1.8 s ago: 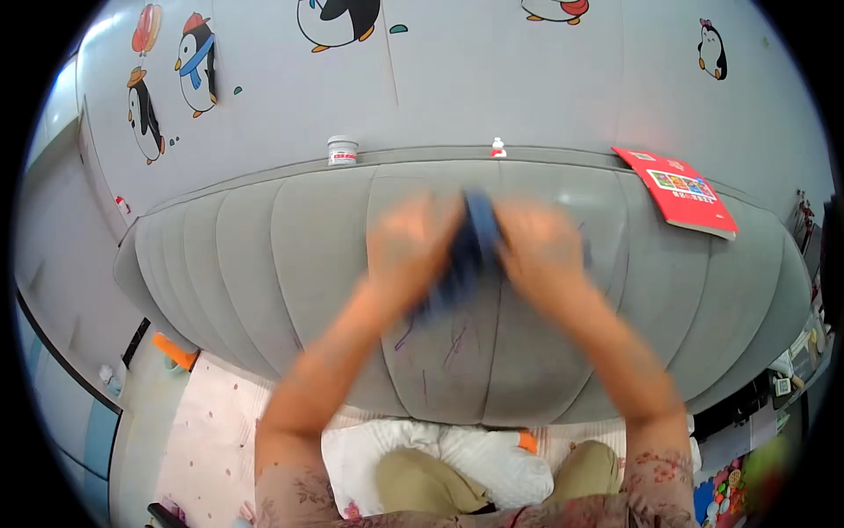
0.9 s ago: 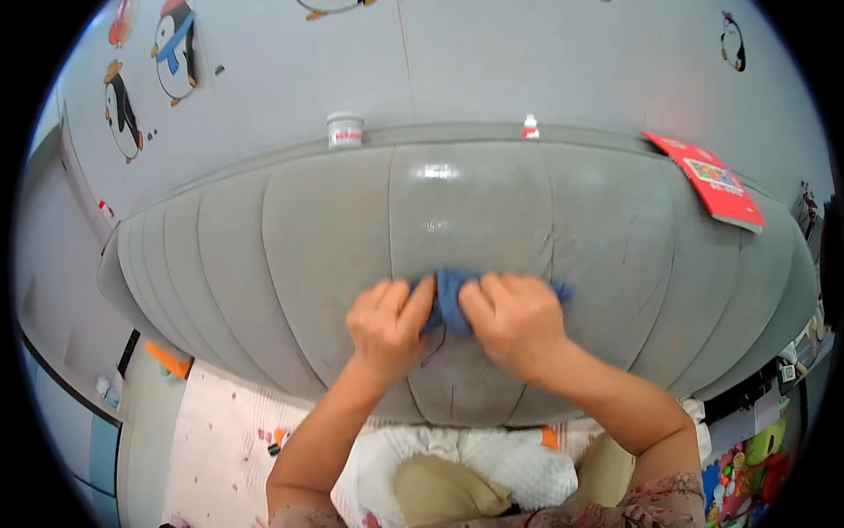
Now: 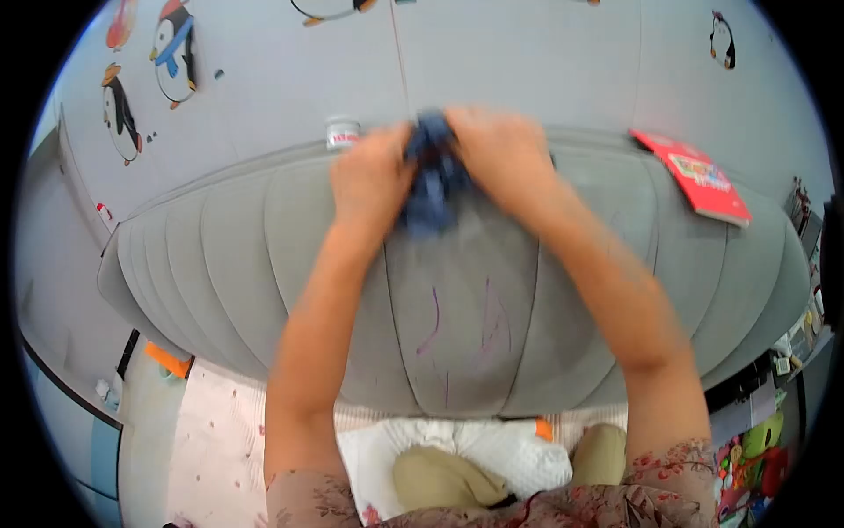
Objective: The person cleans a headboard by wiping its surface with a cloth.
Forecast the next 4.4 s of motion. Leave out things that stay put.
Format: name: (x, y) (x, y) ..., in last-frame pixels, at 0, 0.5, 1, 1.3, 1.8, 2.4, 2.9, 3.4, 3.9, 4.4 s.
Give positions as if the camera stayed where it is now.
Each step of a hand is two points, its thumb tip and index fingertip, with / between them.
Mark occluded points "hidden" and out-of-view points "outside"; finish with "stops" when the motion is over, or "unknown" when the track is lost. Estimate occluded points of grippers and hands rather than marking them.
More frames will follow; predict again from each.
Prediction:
blue cloth: (433, 172) (439, 292) (450, 342) (496, 169) (517, 393) (568, 180) (553, 193) (514, 402) (299, 181) (311, 228)
left hand: (411, 154)/(408, 137) (408, 269)/(423, 244) (421, 351)/(429, 323) (475, 149)/(483, 122) (497, 398)/(506, 374) (551, 155)/(551, 124) (538, 205)/(540, 166) (489, 405)/(490, 389) (286, 187)/(279, 158) (297, 226)/(292, 230)
right hand: (455, 137)/(461, 130) (471, 275)/(468, 266) (473, 356)/(474, 345) (525, 137)/(531, 131) (534, 395)/(544, 383) (578, 147)/(587, 123) (563, 214)/(575, 174) (534, 413)/(523, 403) (320, 186)/(299, 161) (313, 246)/(314, 231)

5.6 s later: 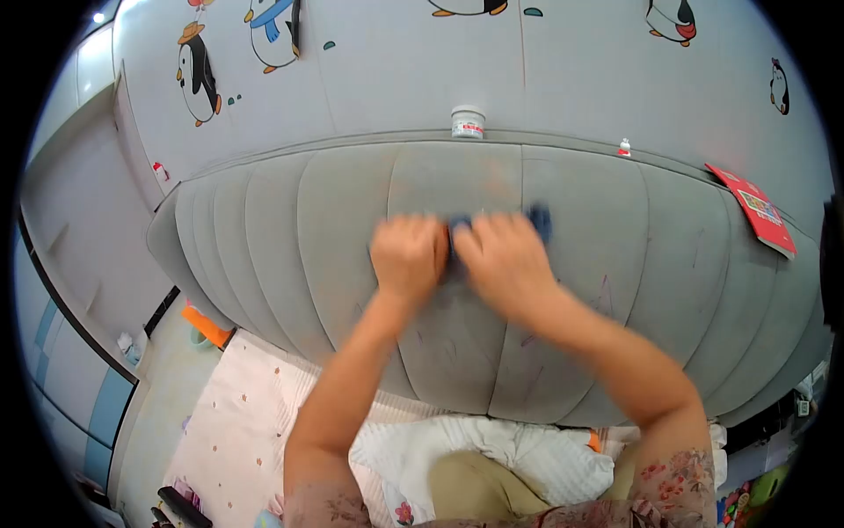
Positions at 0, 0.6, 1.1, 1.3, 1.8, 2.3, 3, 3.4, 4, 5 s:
blue cloth: (458, 238) (457, 198) (443, 137) (456, 212) (439, 140) (432, 156) (464, 368) (597, 353) (498, 135) (497, 156)
left hand: (440, 228)/(435, 239) (441, 193)/(434, 202) (438, 107)/(423, 124) (441, 200)/(432, 211) (431, 108)/(419, 123) (429, 111)/(413, 128) (449, 342)/(437, 350) (437, 381)/(431, 357) (358, 63)/(365, 93) (366, 107)/(356, 134)
right hand: (468, 257)/(469, 245) (468, 220)/(465, 206) (448, 130)/(460, 119) (470, 226)/(468, 213) (444, 135)/(455, 124) (447, 136)/(449, 126) (482, 371)/(485, 361) (626, 360)/(646, 344) (542, 122)/(539, 108) (533, 153)/(544, 144)

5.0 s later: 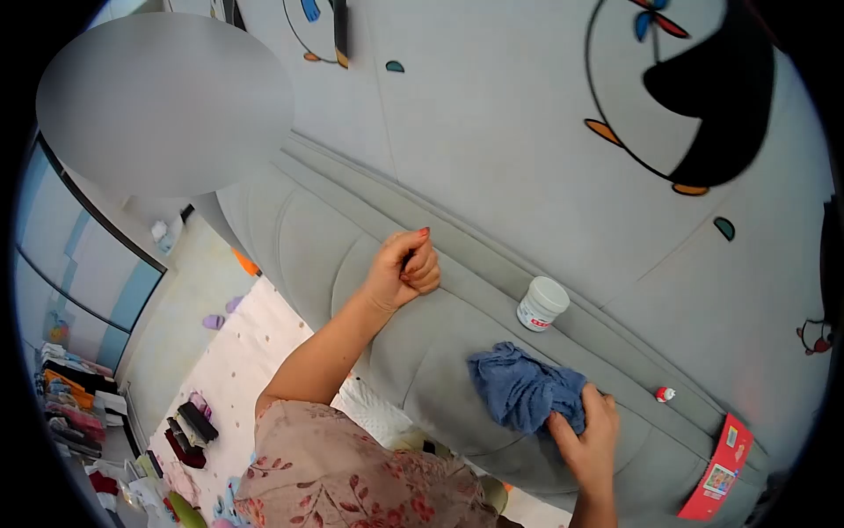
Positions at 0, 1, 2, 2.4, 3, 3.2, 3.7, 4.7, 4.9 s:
blue cloth: (526, 389) (536, 406) (539, 385) (536, 380) (542, 381) (535, 357) (481, 420) (500, 373) (448, 412)
left hand: (419, 229)/(397, 271) (383, 205)/(371, 245) (482, 310)/(438, 316) (449, 297)/(406, 308) (495, 384)/(538, 356) (501, 356)/(543, 333) (442, 409)/(463, 405) (465, 360)/(491, 357) (420, 400)/(445, 402)
right hand: (550, 419)/(572, 406) (536, 426)/(563, 423) (550, 408)/(576, 402) (550, 403)/(572, 407) (548, 402)/(570, 402) (540, 371)/(563, 364) (484, 441)/(488, 429) (482, 387)/(505, 380) (437, 421)/(455, 415)

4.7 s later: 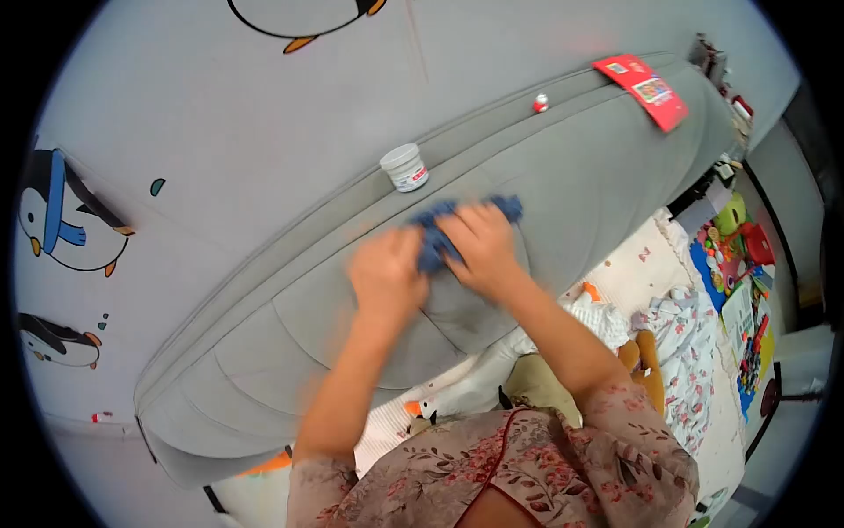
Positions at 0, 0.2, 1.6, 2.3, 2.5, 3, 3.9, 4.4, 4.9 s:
blue cloth: (439, 234) (466, 302) (496, 361) (454, 257) (484, 335) (481, 303) (460, 237) (376, 339) (371, 355)
left hand: (415, 264)/(420, 236) (445, 326)/(454, 301) (480, 375)/(488, 359) (434, 285)/(437, 283) (464, 349)/(471, 336) (462, 330)/(469, 314) (438, 262)/(445, 251) (357, 357)/(358, 335) (367, 373)/(357, 351)
right hand: (448, 256)/(446, 229) (474, 317)/(470, 295) (504, 370)/(502, 354) (467, 275)/(461, 258) (495, 333)/(491, 323) (495, 317)/(489, 303) (475, 249)/(466, 227) (395, 345)/(376, 326) (383, 364)/(368, 346)

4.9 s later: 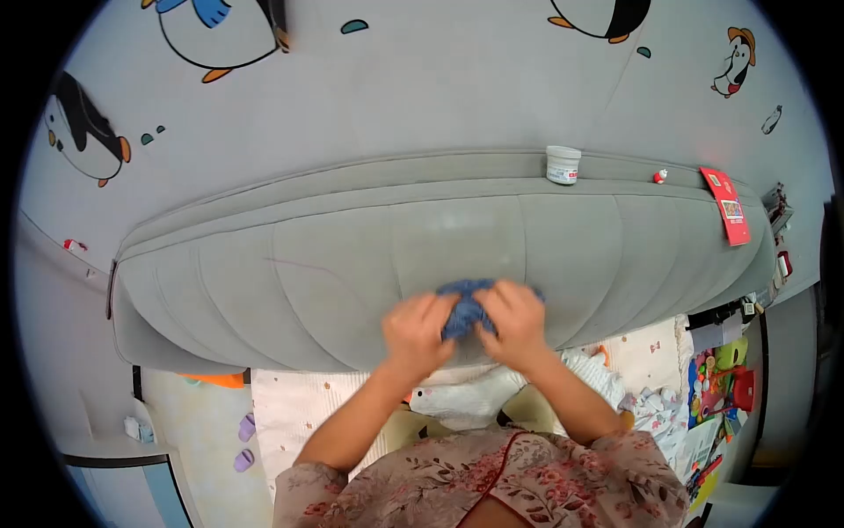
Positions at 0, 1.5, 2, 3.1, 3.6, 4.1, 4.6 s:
blue cloth: (467, 308) (455, 316) (465, 316) (473, 314) (335, 201) (342, 276) (368, 276)
left hand: (445, 325)/(454, 298) (435, 337)/(443, 310) (448, 325)/(455, 303) (454, 319)/(465, 299) (324, 222)/(322, 199) (323, 279)/(323, 260) (336, 292)/(354, 269)
right hand: (473, 321)/(476, 296) (464, 335)/(466, 311) (472, 322)/(474, 307) (480, 326)/(483, 303) (350, 222)/(352, 198) (351, 282)/(351, 258) (369, 298)/(377, 275)

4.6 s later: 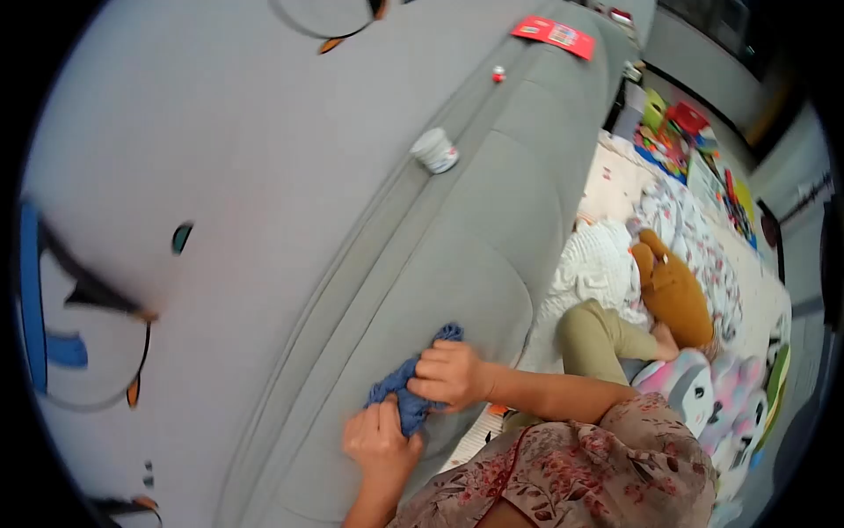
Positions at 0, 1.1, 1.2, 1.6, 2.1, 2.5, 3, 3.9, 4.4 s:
blue cloth: (407, 389) (397, 399) (400, 403) (400, 407) (487, 436) (470, 462) (480, 461) (490, 443) (503, 409)
left hand: (403, 424)/(394, 398) (390, 424)/(374, 408) (394, 420)/(379, 405) (402, 420)/(386, 408) (483, 444)/(472, 439) (470, 474)/(431, 463) (457, 472)/(447, 455) (550, 475)/(551, 473) (526, 461)/(506, 462)
right hand: (425, 400)/(413, 382) (432, 410)/(428, 398) (434, 407)/(432, 397) (424, 408)/(419, 397) (498, 438)/(489, 427) (499, 468)/(490, 451) (515, 441)/(510, 433) (487, 413)/(464, 422) (503, 391)/(480, 379)

